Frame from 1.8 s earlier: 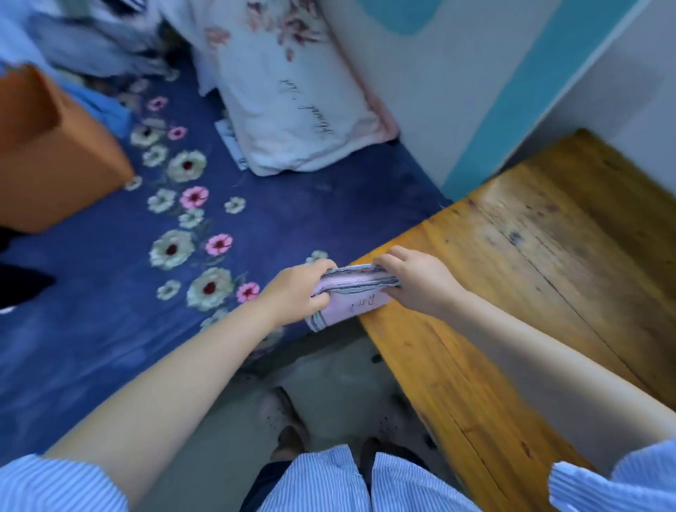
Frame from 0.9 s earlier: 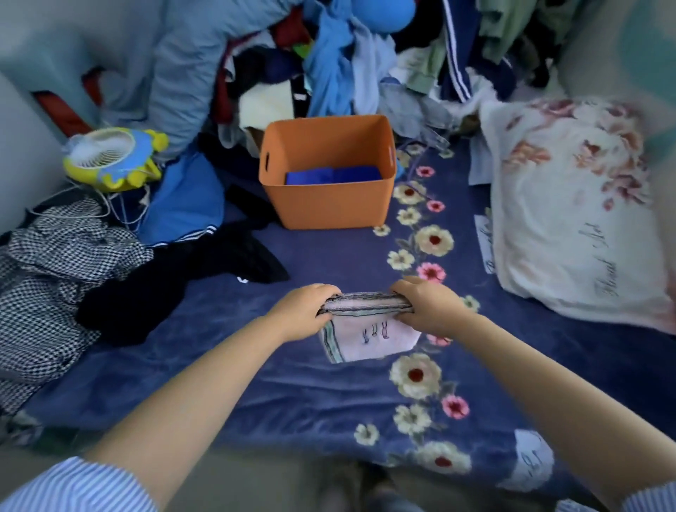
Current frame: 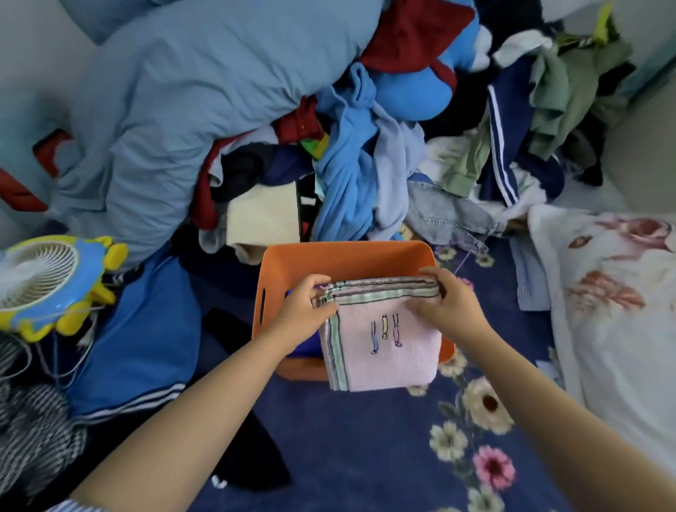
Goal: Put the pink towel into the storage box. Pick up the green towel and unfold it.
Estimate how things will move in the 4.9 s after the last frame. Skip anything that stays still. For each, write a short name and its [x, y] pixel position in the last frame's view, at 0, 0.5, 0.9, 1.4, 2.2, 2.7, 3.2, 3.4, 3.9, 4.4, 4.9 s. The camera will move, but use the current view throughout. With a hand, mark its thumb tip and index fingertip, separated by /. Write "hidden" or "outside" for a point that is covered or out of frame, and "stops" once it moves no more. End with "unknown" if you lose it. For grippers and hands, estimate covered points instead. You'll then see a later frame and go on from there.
pink towel with striped border: [380, 336] [379, 316] [378, 319] [377, 323] [401, 324] [401, 324] hidden hidden hidden hidden hidden
left hand: [335, 302]/[332, 279] [350, 284]/[338, 277] [359, 293]/[340, 278] [365, 327]/[362, 303] [388, 279]/[381, 268] outside/[655, 440] unknown
right hand: [404, 299]/[412, 269] [395, 279]/[398, 277] [398, 286]/[397, 276] [383, 309]/[390, 291] [443, 269]/[441, 263] outside unknown

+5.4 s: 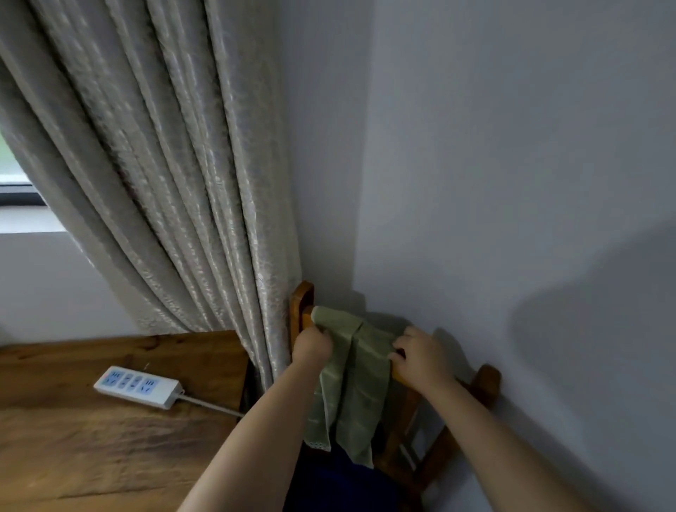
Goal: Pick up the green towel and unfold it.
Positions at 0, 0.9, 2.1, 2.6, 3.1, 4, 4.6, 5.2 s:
green towel: [352, 380] [326, 402] outside outside outside outside outside outside
left hand: [323, 328]/[311, 319] [256, 314]/[265, 315] outside outside outside outside outside outside
right hand: [388, 345]/[391, 350] [358, 321]/[363, 308] outside outside outside outside outside outside

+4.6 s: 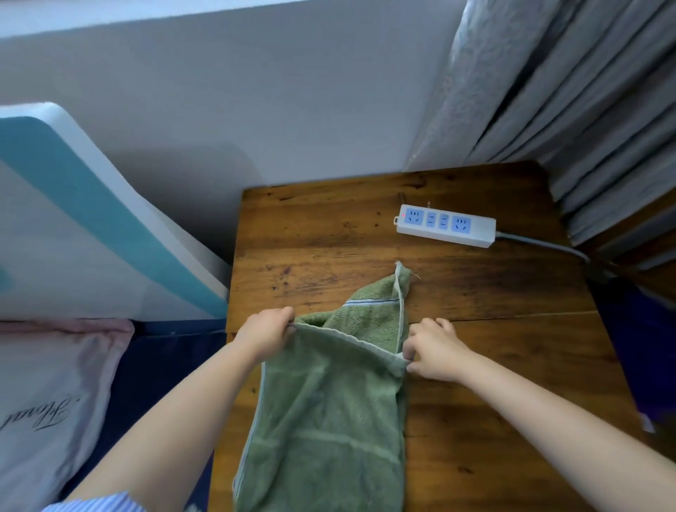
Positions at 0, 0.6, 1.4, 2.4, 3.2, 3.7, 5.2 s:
green towel: [333, 412] [326, 418] [334, 391] [339, 376] [339, 382] [335, 369] [337, 302]
left hand: [295, 322]/[290, 326] [254, 334]/[251, 343] [298, 305]/[299, 309] [296, 307]/[288, 307] [287, 313]/[286, 311] [223, 248]/[220, 234] [180, 326]/[217, 308]
right hand: [402, 361]/[401, 357] [407, 366]/[398, 345] [412, 299]/[409, 301] [438, 304]/[437, 313] [432, 298]/[437, 304] [485, 258]/[490, 264] [497, 335]/[481, 327]

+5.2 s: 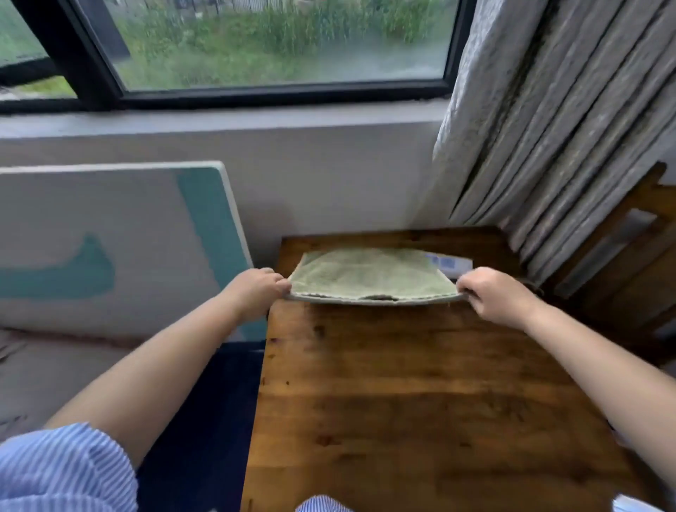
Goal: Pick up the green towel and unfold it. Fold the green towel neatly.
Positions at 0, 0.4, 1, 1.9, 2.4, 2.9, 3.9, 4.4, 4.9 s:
green towel: [372, 277] [366, 357] [366, 391] [365, 392] [367, 386] [368, 393] [370, 373] [369, 367] [364, 368]
left hand: [271, 289]/[291, 284] [282, 421]/[291, 422] [278, 462]/[283, 461] [318, 329]/[315, 315] [317, 326]/[316, 314] [316, 325]/[315, 317] [311, 313]/[312, 301] [297, 297]/[297, 299] [330, 369]/[332, 351]
right hand: [470, 295]/[460, 295] [464, 430]/[439, 417] [449, 458]/[451, 465] [396, 371]/[395, 355] [424, 350]/[414, 332] [446, 306]/[441, 307] [431, 306]/[438, 297] [432, 301]/[435, 293] [414, 398]/[404, 375]

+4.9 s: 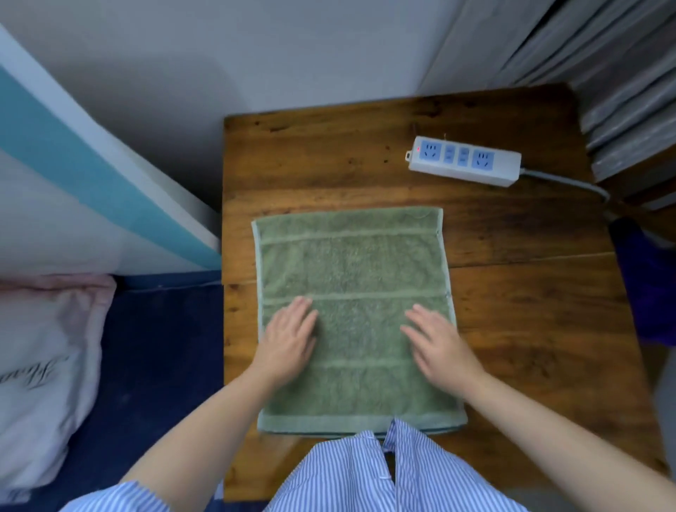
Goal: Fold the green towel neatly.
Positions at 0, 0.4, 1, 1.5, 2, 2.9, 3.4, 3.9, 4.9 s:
green towel: [357, 317] [357, 317] [357, 319] [358, 318] [357, 324] [356, 361] stops
left hand: [313, 329]/[314, 301] [302, 450]/[287, 417] [261, 462]/[273, 440] [296, 432]/[296, 403] [284, 438]/[282, 440] [260, 323]/[262, 316] [259, 311]/[262, 310] [313, 347]/[305, 314] [336, 370]/[319, 350]
right hand: [420, 356]/[408, 330] [396, 443]/[400, 390] [439, 435]/[408, 391] [427, 448]/[415, 425] [463, 442]/[452, 437] [437, 313]/[431, 309] [436, 308]/[430, 302] [377, 354]/[377, 326] [438, 391]/[444, 340]

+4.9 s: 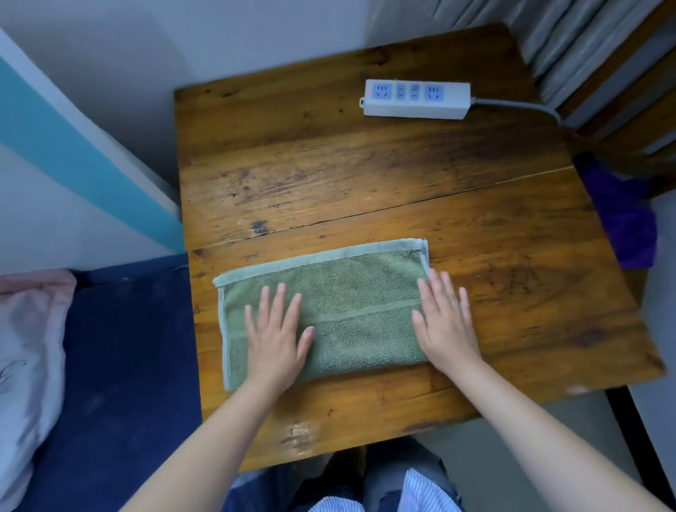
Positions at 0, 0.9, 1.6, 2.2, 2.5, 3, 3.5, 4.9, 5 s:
green towel: [333, 315] [360, 315] [398, 275] [361, 307] [357, 311] [354, 324] [358, 324] [348, 313] [348, 313]
left hand: [311, 313]/[294, 303] [393, 247]/[394, 233] [379, 189]/[380, 184] [272, 321]/[296, 305] [262, 323]/[295, 297] [299, 299]/[292, 282] [296, 317]/[285, 292] [410, 425]/[380, 382] [393, 416]/[381, 383]
right hand: [417, 311]/[419, 271] [409, 374]/[435, 343] [477, 216]/[478, 199] [376, 378]/[371, 385] [378, 404]/[373, 399] [338, 292]/[332, 256] [344, 305]/[351, 291] [416, 313]/[407, 313] [425, 318]/[409, 314]

